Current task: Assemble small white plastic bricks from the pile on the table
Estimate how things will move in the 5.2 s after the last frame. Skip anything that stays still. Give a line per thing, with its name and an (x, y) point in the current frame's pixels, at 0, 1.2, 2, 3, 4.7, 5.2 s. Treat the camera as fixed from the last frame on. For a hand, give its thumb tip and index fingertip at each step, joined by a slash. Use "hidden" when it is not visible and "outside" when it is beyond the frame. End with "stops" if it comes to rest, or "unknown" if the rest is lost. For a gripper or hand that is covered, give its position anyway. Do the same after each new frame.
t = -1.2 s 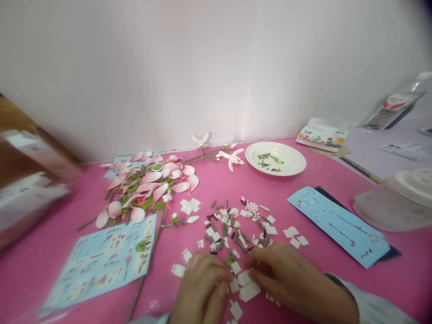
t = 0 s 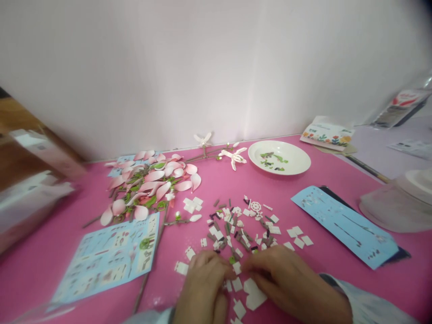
white brick plate assembly: hidden hidden hidden hidden (244, 287) (239, 279)
left hand: (215, 296)/(236, 283) (234, 293)/(250, 292) (251, 306)/(248, 301) (228, 273)/(240, 268) (253, 305)/(251, 280) unknown
right hand: (261, 272)/(243, 280) (266, 264)/(258, 275) (263, 278)/(263, 290) (245, 252)/(245, 264) (255, 238)/(255, 249) (277, 215)/(273, 221)

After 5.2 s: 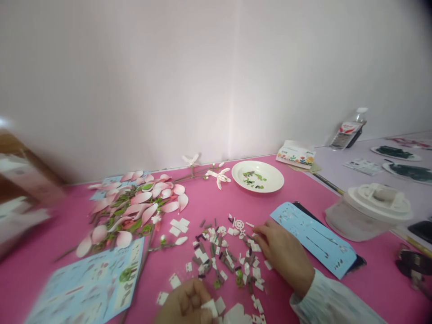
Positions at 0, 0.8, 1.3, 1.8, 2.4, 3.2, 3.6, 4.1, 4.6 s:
white brick plate assembly: (219, 302) (211, 291) (214, 297) (215, 296) (215, 301) (216, 306) stops
right hand: (257, 232)/(255, 238) (220, 296)/(226, 295) (218, 297)/(223, 299) (216, 302)/(225, 300) (217, 305)/(224, 302) (212, 309)/(222, 304) (212, 318)/(222, 308) (220, 307)/(217, 307) (222, 311)/(220, 314)

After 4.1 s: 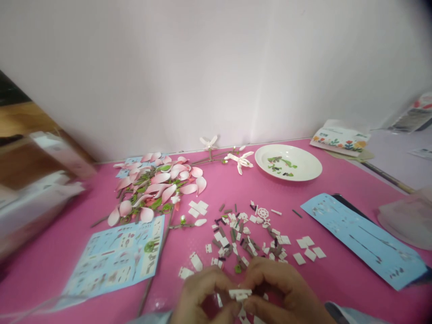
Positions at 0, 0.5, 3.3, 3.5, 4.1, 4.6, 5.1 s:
white brick plate assembly: (240, 293) (240, 296) hidden (230, 288) (226, 286) stops
right hand: (245, 297)/(243, 297) (247, 301)/(246, 304) (258, 252)/(256, 262) (258, 254)/(257, 264) (263, 255)/(257, 260) (261, 251)/(261, 263) (251, 261)/(242, 267)

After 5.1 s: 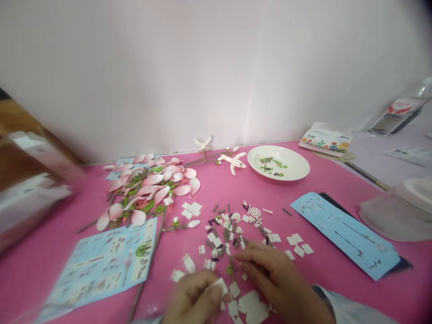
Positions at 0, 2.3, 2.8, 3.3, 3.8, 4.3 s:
white brick plate assembly: (219, 287) hidden hidden hidden (211, 281) (212, 283)

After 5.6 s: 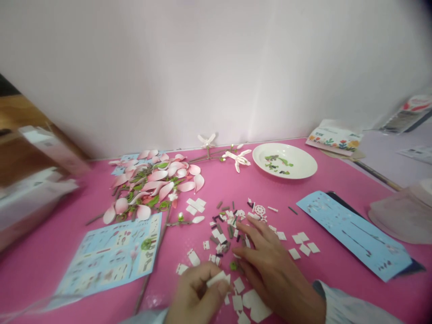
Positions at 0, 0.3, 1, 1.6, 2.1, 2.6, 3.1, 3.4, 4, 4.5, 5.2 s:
white brick plate assembly: (219, 280) (219, 280) (218, 281) (223, 289) (221, 281) (227, 282) (227, 285) (226, 286) (227, 286) (223, 279) (229, 295)
tiny white brick piece: hidden hidden hidden hidden hidden hidden hidden (241, 263) (237, 285) hidden hidden
left hand: (229, 274)/(220, 298) (230, 276)/(223, 299) (230, 275)/(222, 300) (233, 285)/(222, 309) (224, 277)/(229, 286) (224, 281)/(232, 281) (226, 285)/(234, 282) (227, 284)/(229, 290) (233, 285)/(226, 293) (227, 282)/(228, 288) (240, 301)/(238, 296)
right hand: (245, 253)/(234, 257) (244, 252)/(239, 262) (249, 248)/(242, 256) (239, 259)/(219, 243) (247, 251)/(234, 251) (248, 251)/(239, 254) (248, 247)/(242, 257) (245, 259)/(246, 267) (237, 284)/(241, 290) (241, 276)/(240, 283) (240, 287)/(237, 296)

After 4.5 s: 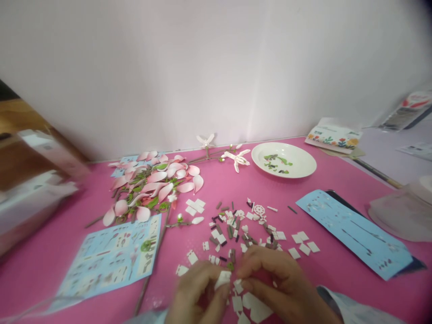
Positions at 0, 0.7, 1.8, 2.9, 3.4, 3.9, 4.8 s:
white brick plate assembly: (223, 280) (228, 296) (219, 295) (215, 269) (217, 269) (224, 272) (228, 284)
left hand: (226, 283)/(228, 288) (239, 302)/(238, 296) (226, 293)/(227, 300) (218, 262)/(221, 271) (222, 266)/(223, 269) (226, 267)/(228, 281) (240, 290)/(230, 295)
right hand: (240, 277)/(239, 284) (239, 288)/(236, 297) (249, 269)/(250, 281) (248, 250)/(251, 260) (250, 250)/(253, 260) (252, 246)/(250, 258) (245, 284)/(246, 298)

